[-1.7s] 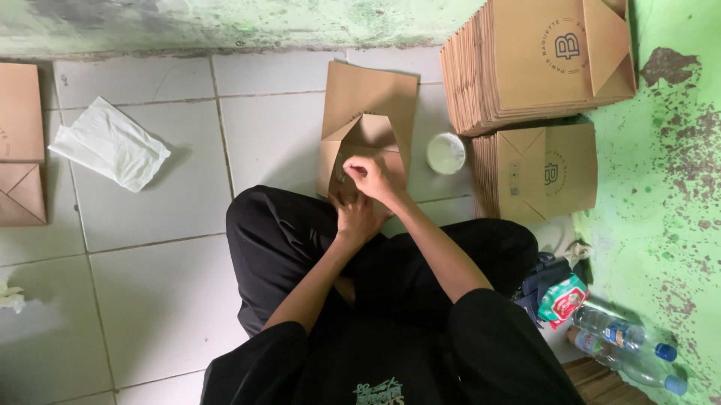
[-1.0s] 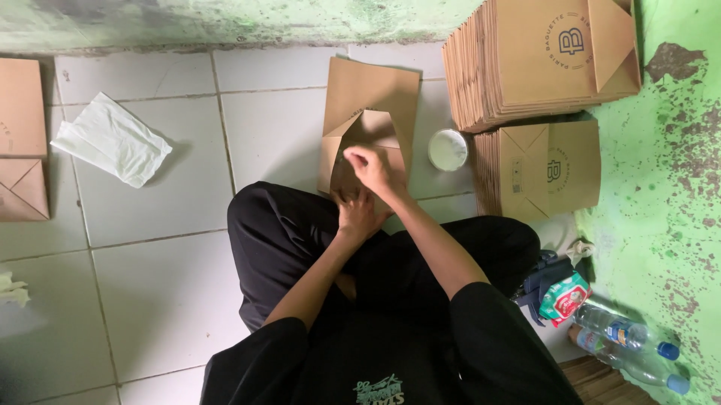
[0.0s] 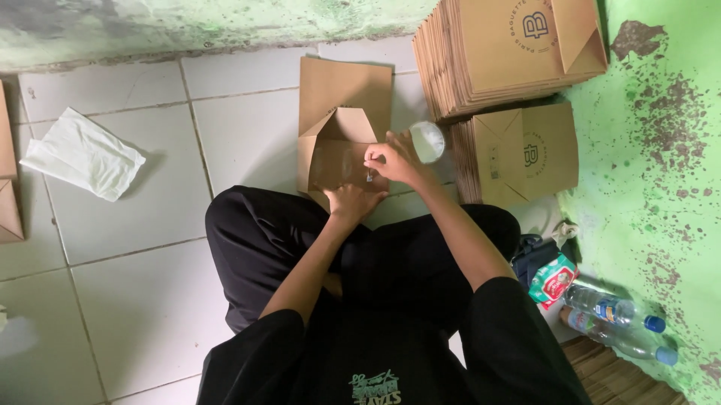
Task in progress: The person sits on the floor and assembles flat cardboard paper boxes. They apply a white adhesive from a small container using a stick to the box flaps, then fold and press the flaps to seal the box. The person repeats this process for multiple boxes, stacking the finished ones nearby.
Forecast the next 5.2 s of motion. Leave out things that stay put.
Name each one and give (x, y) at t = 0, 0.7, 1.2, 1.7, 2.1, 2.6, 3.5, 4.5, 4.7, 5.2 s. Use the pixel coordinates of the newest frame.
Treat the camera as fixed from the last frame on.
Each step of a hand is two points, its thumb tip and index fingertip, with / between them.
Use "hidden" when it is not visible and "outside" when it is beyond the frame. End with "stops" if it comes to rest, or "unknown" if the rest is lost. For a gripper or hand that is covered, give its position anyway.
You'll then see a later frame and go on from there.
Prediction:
thin glue applicator stick: (371, 172) (369, 165) (419, 119) (432, 142) (438, 136) (419, 139) (377, 165) (379, 158) (380, 170) (379, 172)
left hand: (391, 194)/(355, 195) (395, 194)/(357, 202) (391, 194)/(355, 195) (370, 199)/(348, 199) (373, 199)/(350, 198) (375, 202)/(349, 197) (380, 207)/(352, 196) (363, 211)/(358, 196) (364, 211)/(358, 196) (360, 219)/(361, 190)
right hand: (365, 161)/(372, 161) (363, 159)/(372, 160) (416, 113)/(420, 112) (430, 138)/(433, 134) (444, 131)/(449, 127) (430, 131)/(439, 123) (377, 170)/(378, 171) (381, 159)/(385, 160) (379, 170)/(383, 171) (380, 172)/(385, 172)

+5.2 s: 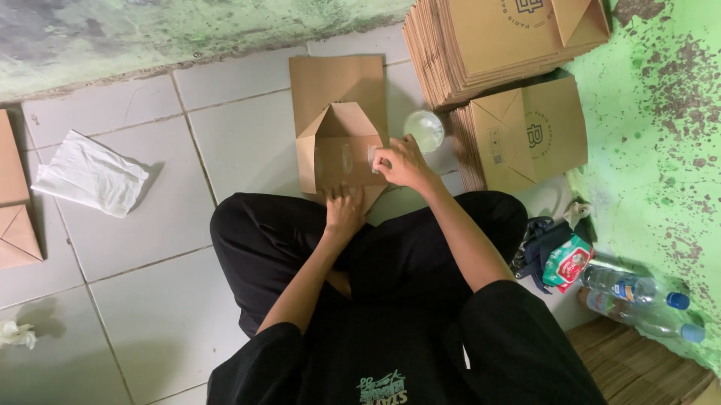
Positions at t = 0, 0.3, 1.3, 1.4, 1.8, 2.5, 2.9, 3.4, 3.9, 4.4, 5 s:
thin glue applicator stick: (377, 166) (374, 157) (429, 138) stops
left hand: (364, 215)/(362, 186) (369, 211)/(357, 183) (353, 206)/(355, 190) (353, 208)/(355, 191) (355, 211)/(353, 191) (361, 194)/(361, 144) (352, 193)/(373, 142) (354, 190)/(371, 144) (305, 162)/(310, 152) (323, 180)/(327, 149) (298, 161)/(320, 151)
right hand: (378, 166)/(384, 166) (375, 157)/(380, 159) (399, 136)/(394, 128) (382, 147)/(371, 132) (376, 144)/(365, 132) (364, 148)/(376, 118) (381, 139)/(387, 112) (380, 134)/(387, 114) (375, 146)/(372, 127) (361, 154)/(360, 131) (378, 154)/(367, 144)

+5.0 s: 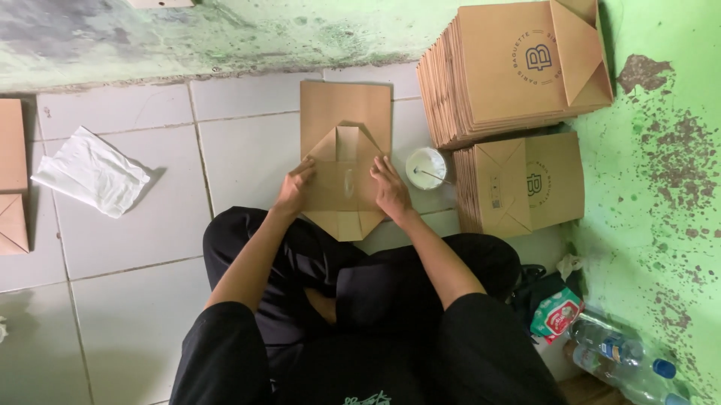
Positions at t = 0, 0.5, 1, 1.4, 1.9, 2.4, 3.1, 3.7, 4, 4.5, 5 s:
brown paper bag with open bottom flaps: (346, 158) (344, 157) (344, 154) (345, 148) (342, 160) (345, 167) (350, 174) (355, 170) stops
thin glue applicator stick: (430, 174) (430, 174) (430, 174) (430, 174) (430, 174) (430, 174) (430, 174) (429, 166) (428, 162) (429, 156) (436, 159)
left hand: (299, 179)/(322, 170) (319, 206)/(326, 172) (321, 204)/(325, 170) (321, 200)/(324, 170) (324, 213)/(328, 182) (332, 185)/(327, 181) (330, 214)/(328, 185) (336, 224)/(335, 186) (338, 201)/(338, 170) (338, 190)/(333, 159) (335, 194)/(332, 160)
right hand: (379, 179)/(369, 169) (356, 196)/(356, 169) (354, 194)/(355, 167) (354, 191)/(356, 165) (357, 198)/(359, 172) (371, 179)/(370, 177) (372, 225)/(370, 220) (435, 176)/(442, 170) (438, 168)/(440, 162) (425, 152)/(427, 149) (439, 151)/(444, 150)

